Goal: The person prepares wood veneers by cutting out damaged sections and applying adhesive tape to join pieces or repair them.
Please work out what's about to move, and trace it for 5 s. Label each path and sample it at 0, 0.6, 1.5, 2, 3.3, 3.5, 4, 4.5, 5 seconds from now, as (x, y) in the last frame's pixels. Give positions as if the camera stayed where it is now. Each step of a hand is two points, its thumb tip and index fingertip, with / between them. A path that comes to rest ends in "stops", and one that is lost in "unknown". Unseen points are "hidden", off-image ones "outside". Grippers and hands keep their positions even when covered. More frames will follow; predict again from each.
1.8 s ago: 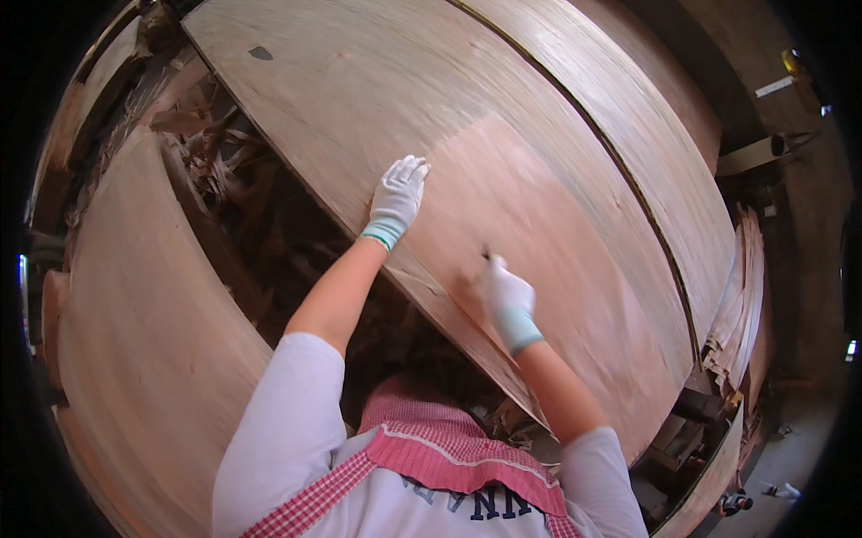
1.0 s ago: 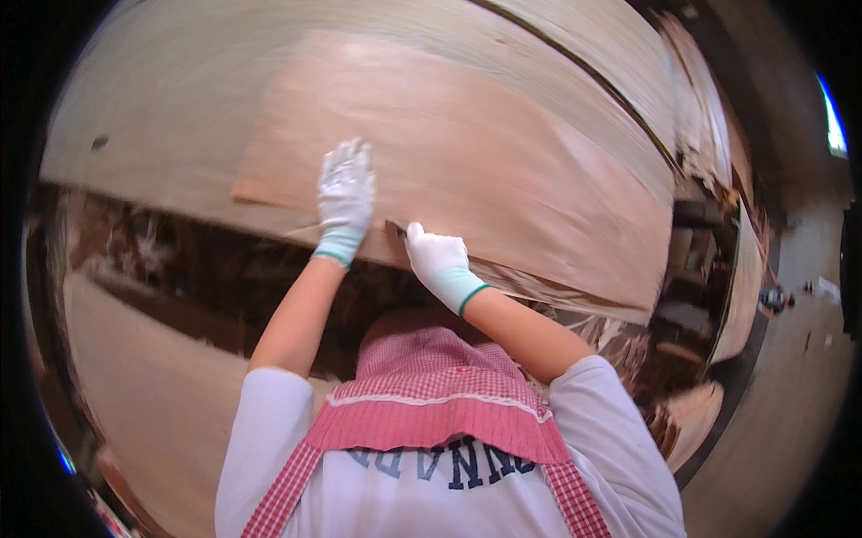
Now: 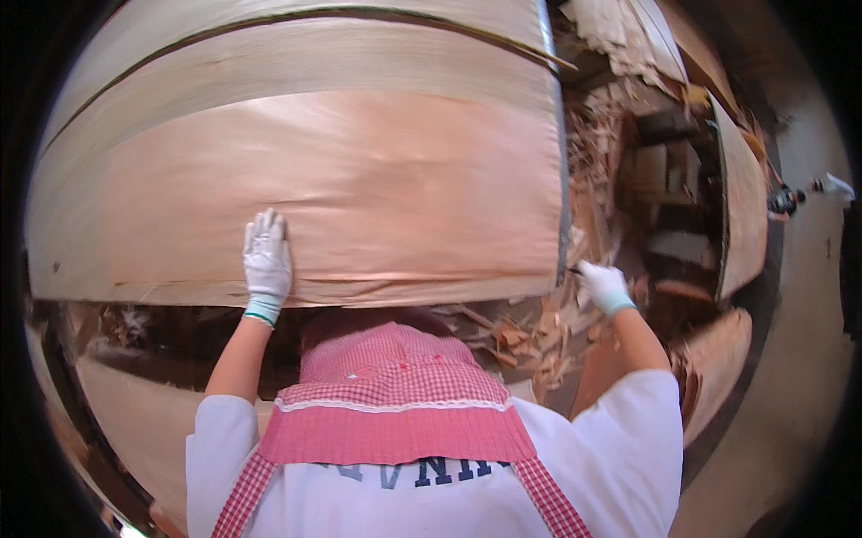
black utility knife: (576, 270) (413, 218) (137, 182) (158, 146) (148, 134) (151, 132) (157, 133) (139, 162) (140, 151)
left hand: (285, 240)/(283, 215) (241, 223)/(221, 201) (123, 219)/(121, 212) (150, 160)/(150, 154) (150, 155)/(149, 152) (149, 155)/(149, 152) (134, 173)/(138, 168) (131, 173)/(123, 162) (133, 169)/(114, 162)
right hand: (583, 277)/(584, 271) (418, 229)/(422, 217) (140, 182)/(143, 173) (153, 150)/(168, 135) (144, 138)/(150, 129) (148, 135)/(155, 127) (156, 136)/(159, 128) (140, 168)/(151, 158) (140, 158)/(151, 149)

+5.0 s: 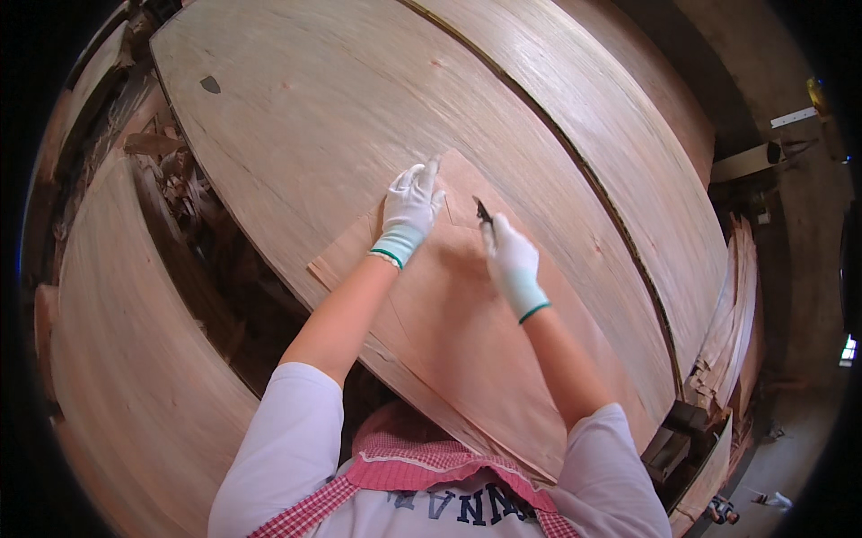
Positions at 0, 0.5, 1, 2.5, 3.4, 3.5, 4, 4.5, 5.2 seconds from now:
black utility knife: (485, 215) (515, 238) (576, 313) (584, 390) (587, 389) (585, 389) (590, 383) hidden hidden
thin veneer offcut strips: hidden hidden (555, 285) (571, 302) (566, 299) (562, 299) (230, 294) (328, 320) (328, 317)
left hand: (440, 195)/(433, 158) (438, 205)/(426, 165) (520, 267)/(531, 247) (558, 292)/(564, 286) (562, 284)/(565, 282) (567, 279)/(569, 276) (233, 340)/(230, 342) (368, 276)/(329, 280) (339, 265)/(328, 268)
right hand: (483, 227)/(496, 232) (518, 247)/(525, 248) (580, 320)/(584, 322) (583, 395)/(592, 392) (586, 394)/(594, 392) (585, 395)/(593, 392) (589, 391)/(596, 385) (601, 398)/(606, 387) (599, 393)/(602, 387)

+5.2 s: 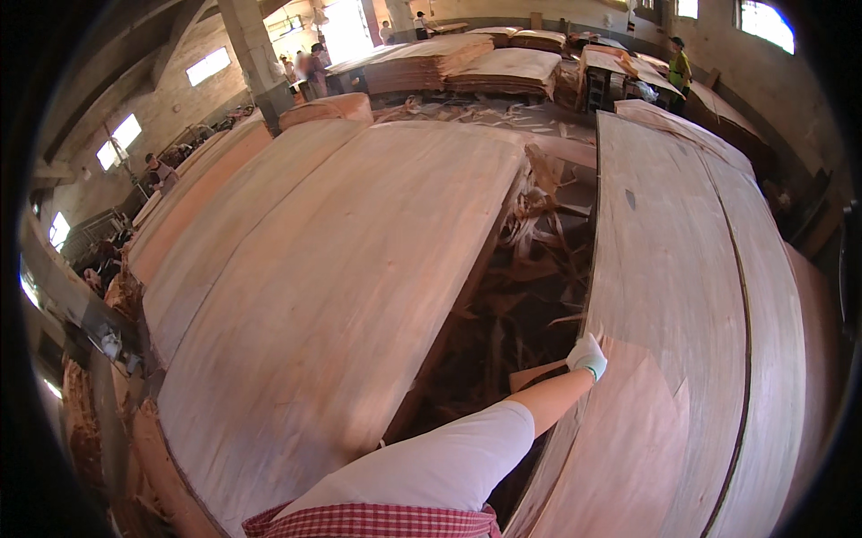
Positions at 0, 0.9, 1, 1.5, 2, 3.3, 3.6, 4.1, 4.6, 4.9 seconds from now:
thin veneer offcut strips: (552, 367) (515, 327) (439, 279) (514, 282) hidden hidden hidden hidden hidden hidden
left hand: (596, 352)/(589, 347) (509, 299)/(509, 301) (425, 215)/(422, 216) (546, 268)/(545, 264) (657, 443)/(661, 436) unknown

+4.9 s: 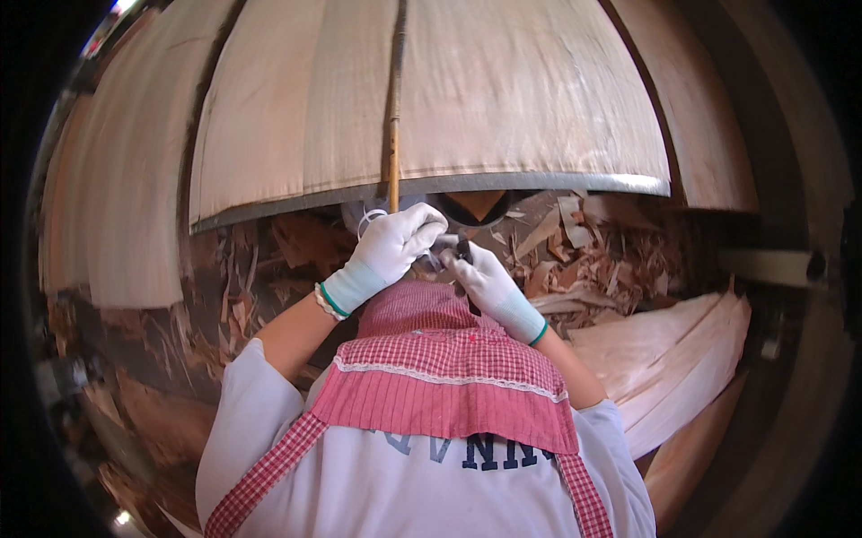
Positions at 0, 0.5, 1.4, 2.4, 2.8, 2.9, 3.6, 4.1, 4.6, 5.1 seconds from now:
black utility knife: (465, 250) (513, 221) (618, 233) (446, 235) (372, 219) (370, 192) (346, 137) (377, 155) (339, 18) (231, 169)
long white adhesive tape strip: (435, 252) (463, 277) (561, 238) (181, 368) (342, 232) (329, 202) (339, 160) (358, 173) (309, 29) (227, 183)
left hand: (437, 229)/(435, 230) (427, 276)/(427, 264) (477, 204)/(479, 209) (213, 343)/(215, 348) (320, 227)/(314, 224) (296, 206)/(290, 202) (344, 191)/(327, 169) (337, 181)/(319, 161) (213, 187)/(195, 184) (221, 202)/(211, 179)
right hand: (456, 261)/(439, 247) (498, 220)/(495, 226) (607, 230)/(609, 232) (440, 240)/(436, 236) (361, 227)/(359, 225) (354, 199)/(359, 198) (343, 150)/(353, 145) (365, 160)/(374, 160) (325, 28)/(332, 27) (226, 174)/(235, 167)

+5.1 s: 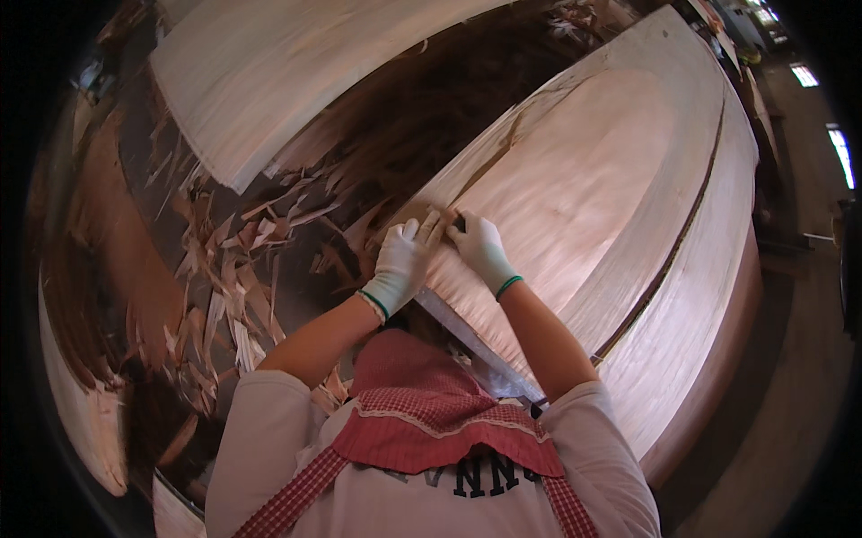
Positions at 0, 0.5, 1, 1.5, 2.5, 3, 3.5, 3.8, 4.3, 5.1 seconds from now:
black utility knife: (458, 223) (502, 189) (544, 146) (626, 249) (683, 412) (206, 230) outside outside (550, 29) (615, 65)
long white adhesive tape strip: (444, 237) (505, 228) (534, 172) (578, 284) (670, 476) (149, 191) (200, 20) outside (552, 13) (630, 68)
left hand: (423, 249)/(438, 216) (484, 207)/(486, 177) (528, 154)/(535, 137) (601, 245)/(619, 234) (460, 173)/(474, 155) (237, 174)/(249, 158) outside outside (565, 1)/(566, 2) (654, 86)/(662, 88)
right hand: (450, 225)/(460, 221) (498, 191)/(503, 189) (538, 151)/(541, 151) (613, 246)/(614, 258) (681, 387)/(687, 380) (178, 210)/(165, 161) outside outside (545, 18)/(542, 22) (618, 63)/(613, 59)

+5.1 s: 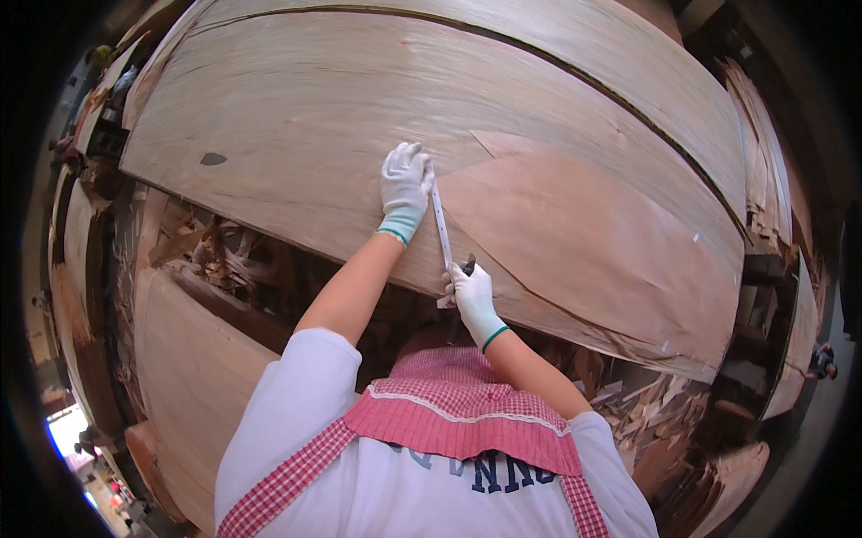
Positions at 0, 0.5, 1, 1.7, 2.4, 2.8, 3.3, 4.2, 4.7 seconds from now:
black utility knife: (469, 268) (529, 313) (597, 339) (470, 219) (482, 220) (504, 225) (560, 168) (627, 212) (645, 444)
long white adhesive tape strip: (443, 235) (515, 300) (584, 327) (468, 186) (477, 179) (493, 207) (523, 228) (571, 231) (659, 429)
left hand: (434, 175)/(429, 159) (488, 293)/(508, 272) (550, 329)/(561, 303) (479, 131)/(482, 118) (466, 152)/(483, 134) (481, 179)/(500, 158) (529, 165)/(546, 148) (611, 200)/(625, 193) (635, 213)/(645, 209)
right hand: (453, 262)/(450, 271) (525, 314)/(526, 318) (584, 334)/(586, 334) (474, 186)/(471, 193) (483, 187)/(481, 194) (503, 191)/(501, 199) (552, 161)/(557, 169) (618, 201)/(618, 212) (641, 436)/(642, 435)

